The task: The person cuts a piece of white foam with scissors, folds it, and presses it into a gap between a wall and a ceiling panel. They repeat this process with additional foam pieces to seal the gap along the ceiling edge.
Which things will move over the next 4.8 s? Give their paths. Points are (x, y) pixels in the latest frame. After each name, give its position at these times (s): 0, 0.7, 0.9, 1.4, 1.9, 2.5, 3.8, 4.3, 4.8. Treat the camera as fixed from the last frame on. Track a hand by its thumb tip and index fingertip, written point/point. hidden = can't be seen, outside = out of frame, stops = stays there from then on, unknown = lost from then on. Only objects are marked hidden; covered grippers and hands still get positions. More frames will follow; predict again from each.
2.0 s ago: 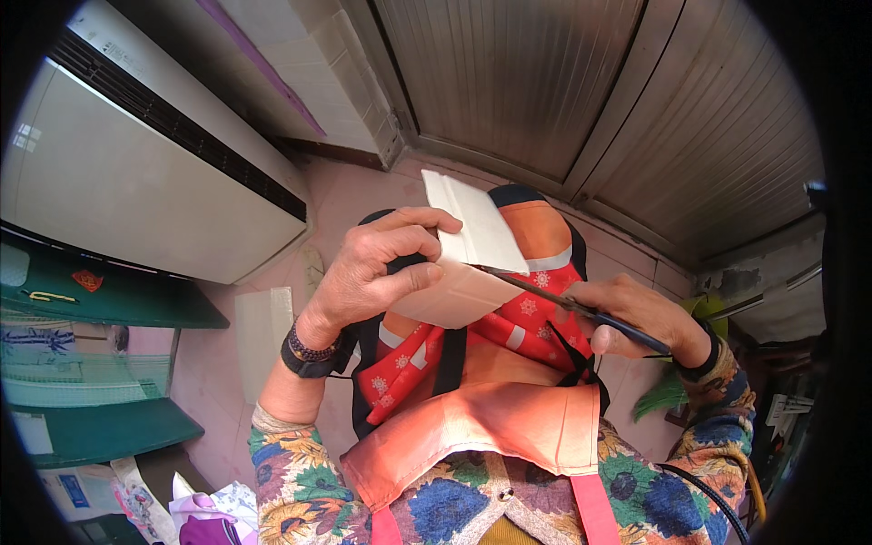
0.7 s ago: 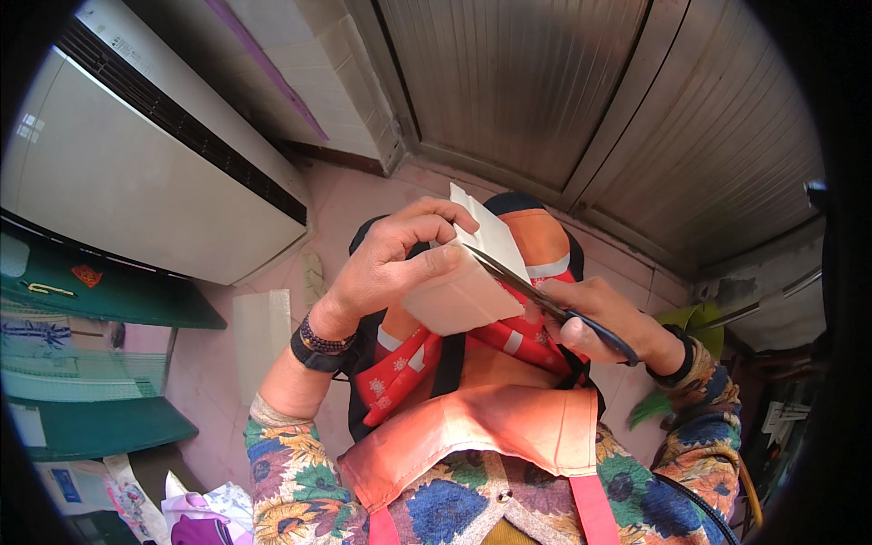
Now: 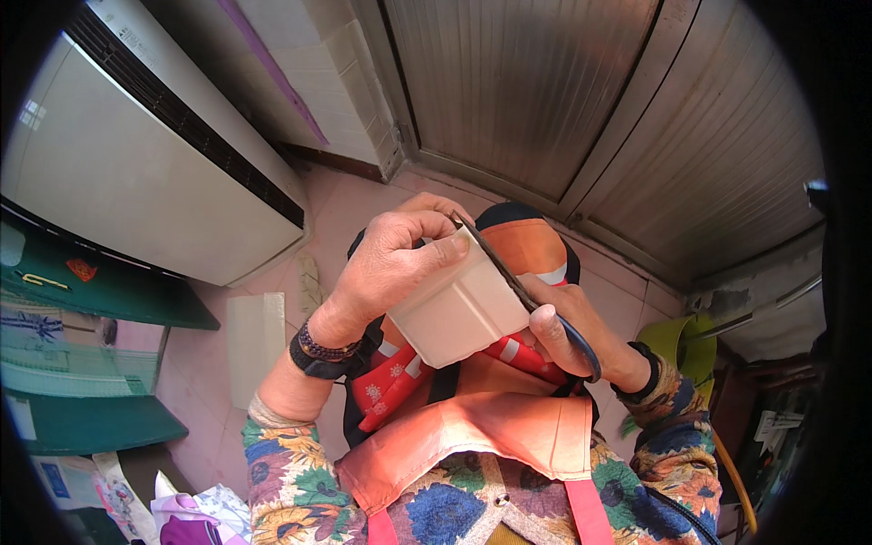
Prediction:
black-handled scissors: (531, 302) (530, 299) (530, 299) (534, 298) (533, 298) (537, 287) (599, 270) (569, 315) (565, 302)
white foam panel piece: (458, 305) (453, 306) (453, 309) (453, 309) (449, 312) (447, 312) (330, 208) (318, 204) (325, 181)
white foam offcut with shiny backing: hidden hidden hidden hidden hidden hidden (365, 209) (352, 208) (353, 189)
left hand: (465, 243)/(462, 254) (455, 236)/(455, 250) (449, 230)/(454, 249) (446, 226)/(449, 244) (444, 229)/(448, 245) (445, 227)/(446, 236) (277, 181)/(291, 168) (281, 171)/(290, 163) (317, 174)/(316, 155)
right hand: (542, 312)/(515, 307) (546, 307)/(513, 306) (549, 305)/(506, 301) (559, 303)/(500, 295) (568, 302)/(506, 306) (572, 291)/(516, 306) (590, 272)/(603, 265) (559, 315)/(571, 313) (555, 297)/(570, 302)

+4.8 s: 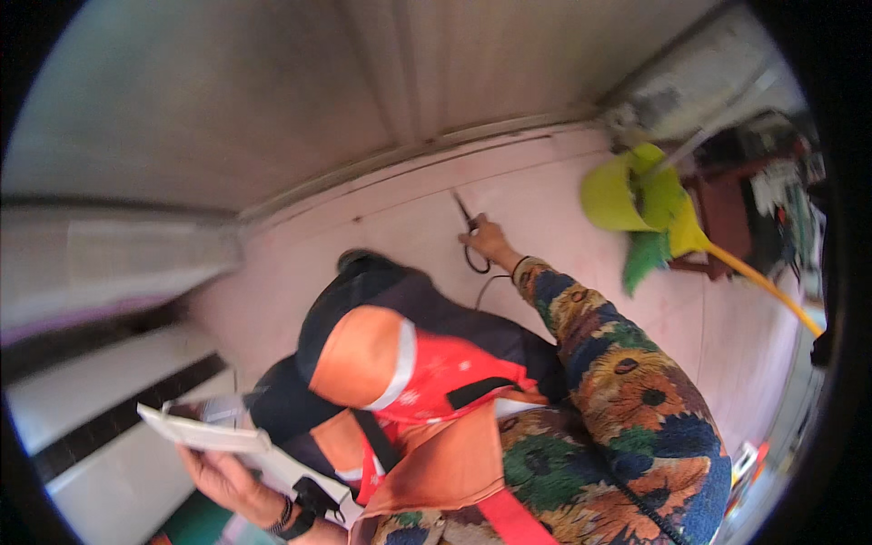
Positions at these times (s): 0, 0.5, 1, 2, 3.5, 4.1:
black-handled scissors: (471, 232) (572, 272) hidden hidden hidden hidden
white foam panel piece: (202, 432) (202, 378) (260, 395) (450, 367) (193, 370) (247, 313)
white foam offcut with shiny backing: (218, 409) (236, 361) hidden hidden (419, 220) (356, 262)
left hand: (194, 444)/(177, 417) (156, 382)/(158, 348) (184, 418)/(180, 370) (346, 365)/(369, 340) (163, 389)/(166, 381) (221, 307)/(221, 303)
right hand: (458, 238)/(476, 225) (569, 282)/(577, 264) (696, 209)/(701, 210) (455, 352)/(428, 323) (446, 207)/(453, 197) (254, 292)/(250, 284)

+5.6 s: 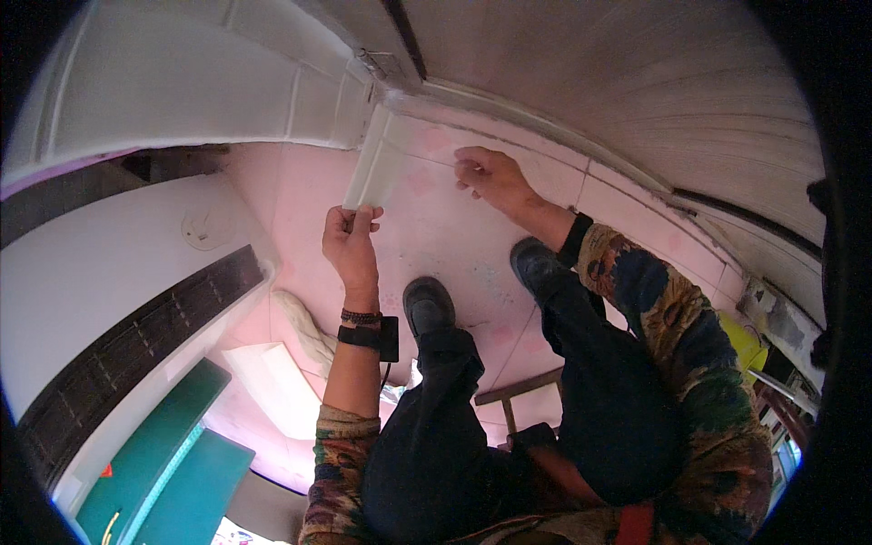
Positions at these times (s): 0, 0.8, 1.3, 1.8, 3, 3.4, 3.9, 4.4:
white foam panel piece: (376, 161) (373, 130) (369, 128) (363, 130) (377, 137) (370, 141) (373, 140) (363, 142)
left hand: (365, 205)/(365, 214) (370, 172)/(368, 179) (369, 167)/(366, 175) (360, 166)/(359, 172) (371, 148)/(375, 147) (378, 149)/(357, 139) (412, 171)/(378, 162) (392, 146)/(357, 147)
right hand: (457, 170)/(457, 153) (375, 145)/(383, 102) (367, 133)/(375, 93) (359, 130)/(373, 88) (366, 123)/(374, 93) (365, 123)/(368, 94) (364, 127)/(372, 86) (359, 121)/(366, 95)

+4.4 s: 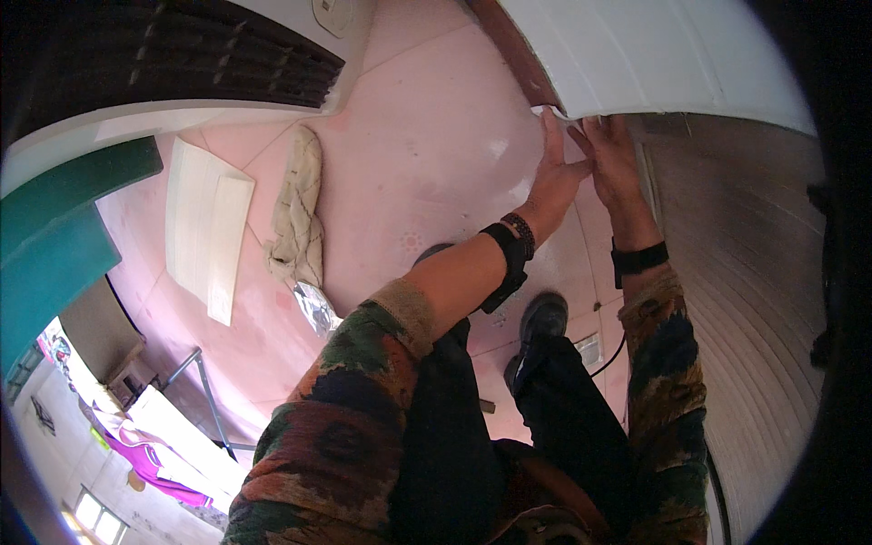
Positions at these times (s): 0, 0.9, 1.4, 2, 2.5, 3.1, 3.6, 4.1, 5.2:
white foam panel piece: (561, 116) (562, 116) (565, 116) (564, 112) (564, 96) (574, 114) (576, 114) (568, 106) (562, 110)
left hand: (588, 153)/(545, 110) (569, 141)/(545, 106) (555, 114)/(549, 103) (545, 117)/(530, 94) (527, 115)/(522, 105) (539, 145)/(535, 137) (532, 123)/(526, 115) (519, 110)/(518, 104) (522, 113)/(531, 113)
right hand: (591, 108)/(597, 91) (590, 116)/(602, 90) (572, 131)/(608, 92) (562, 123)/(607, 94) (552, 119)/(601, 89) (564, 125)/(599, 96) (569, 126)/(611, 105) (567, 116)/(610, 99) (571, 102)/(567, 108)

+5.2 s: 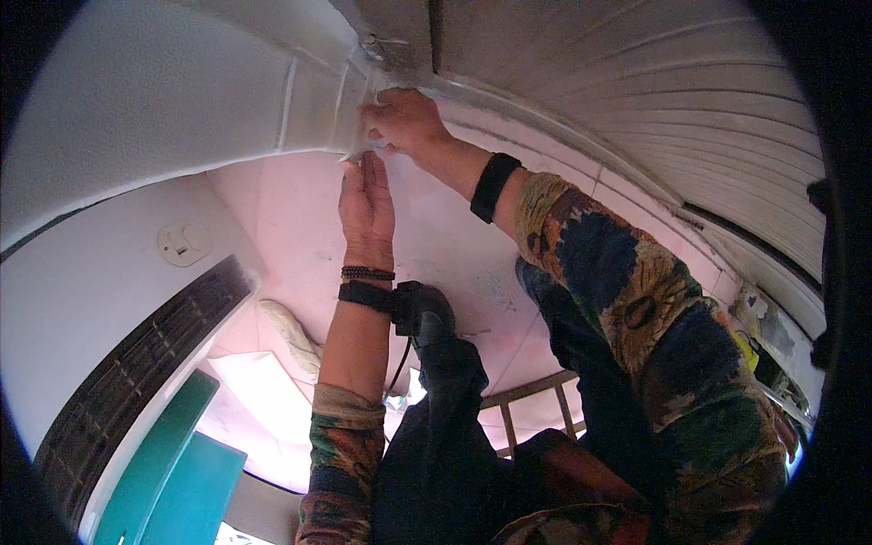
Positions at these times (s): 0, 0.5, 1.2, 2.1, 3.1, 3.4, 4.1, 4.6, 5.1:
white foam panel piece: (365, 120) (400, 129) (453, 298) outside outside outside outside outside outside
left hand: (342, 162)/(355, 146) (387, 184)/(378, 175) (422, 354)/(428, 352) outside outside outside outside outside outside
right hand: (358, 111)/(371, 111) (408, 130)/(418, 132) (519, 304)/(512, 291) outside outside outside outside outside outside

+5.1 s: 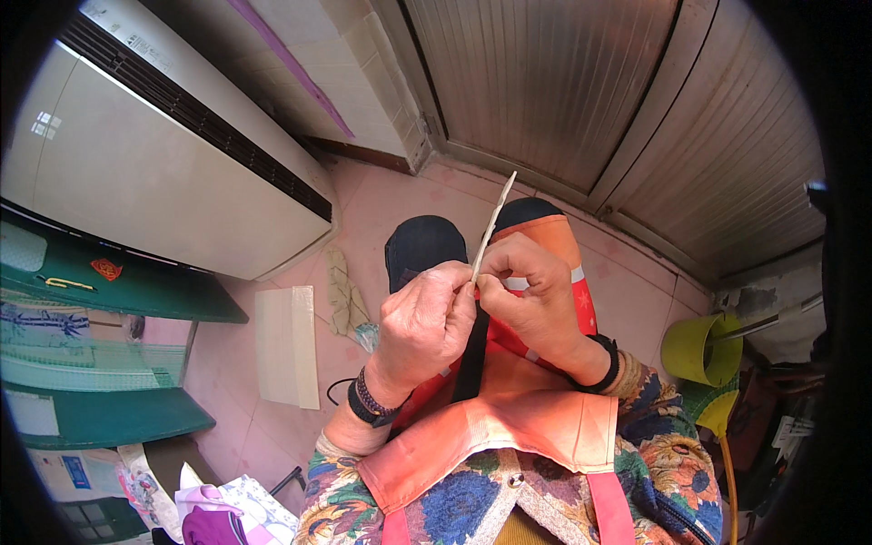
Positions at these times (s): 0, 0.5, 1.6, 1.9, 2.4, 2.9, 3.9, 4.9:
white foam panel piece: (492, 229) (489, 236) (488, 269) (490, 273) (500, 297) (496, 286) (485, 295) (467, 282)
shiny clear backing film: hidden hidden (515, 291) (517, 295) (521, 314) (517, 299) (508, 269) (518, 270)
left hand: (467, 284)/(464, 277) (457, 286)/(459, 279) (454, 291)/(460, 287) (459, 299)/(464, 293) (469, 333)/(479, 327) (467, 275)/(468, 275) (455, 275)/(465, 271) (425, 291)/(445, 254)
right hand: (488, 281)/(488, 280) (488, 288)/(488, 289) (524, 277)/(509, 268) (515, 267)/(506, 272) (510, 267)/(506, 271) (511, 280)/(513, 278) (504, 270)/(503, 269) (535, 232)/(529, 240)

